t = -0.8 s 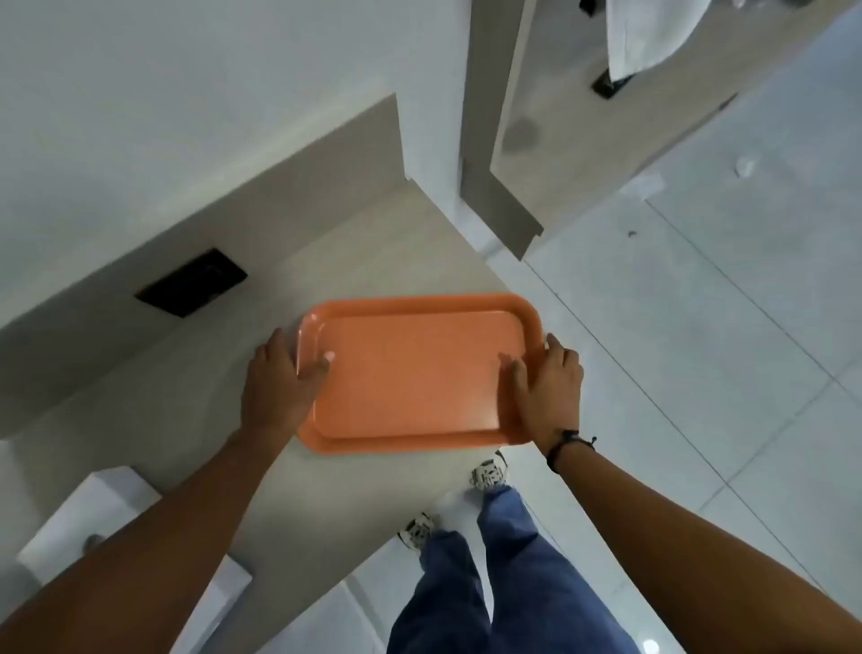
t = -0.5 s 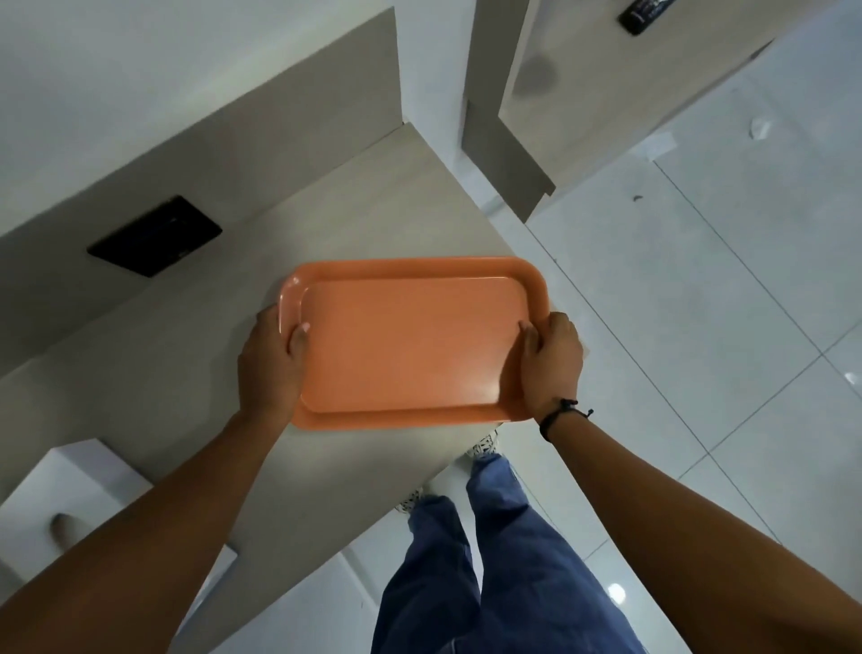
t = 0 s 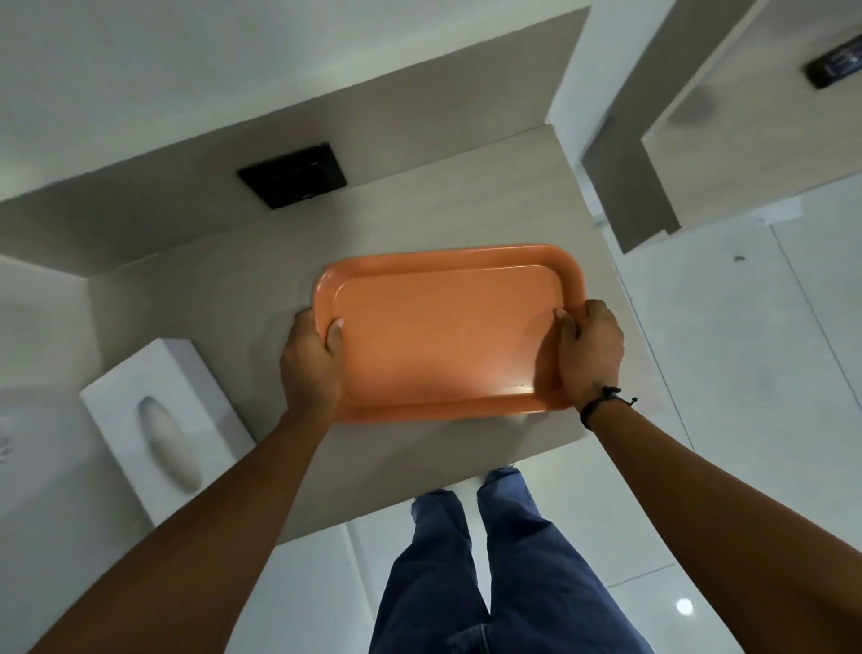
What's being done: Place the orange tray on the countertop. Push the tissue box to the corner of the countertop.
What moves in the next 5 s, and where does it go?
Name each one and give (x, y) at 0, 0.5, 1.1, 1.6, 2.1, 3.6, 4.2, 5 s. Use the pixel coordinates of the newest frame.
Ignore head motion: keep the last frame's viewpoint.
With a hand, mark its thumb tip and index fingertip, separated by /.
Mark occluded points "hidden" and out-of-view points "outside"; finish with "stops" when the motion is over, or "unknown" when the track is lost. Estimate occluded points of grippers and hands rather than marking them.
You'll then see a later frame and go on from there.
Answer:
orange plastic tray: (448, 333) (413, 350) (410, 353) (399, 315) (379, 273) (366, 262) stops
white tissue box: (168, 434) (168, 434) (168, 434) (168, 434) (168, 434) (129, 465) (107, 416) (77, 353)
left hand: (334, 320)/(317, 321) (291, 359)/(279, 358) (376, 447)/(333, 409) (366, 408)/(319, 374) (348, 366)/(301, 333) (220, 451)/(134, 475) (196, 415)/(107, 420) (160, 362)/(74, 357)
right hand: (568, 311)/(573, 323) (520, 303)/(531, 310) (468, 426)/(481, 364) (457, 372)/(476, 321) (437, 329)/(456, 279) (324, 470)/(289, 420) stops

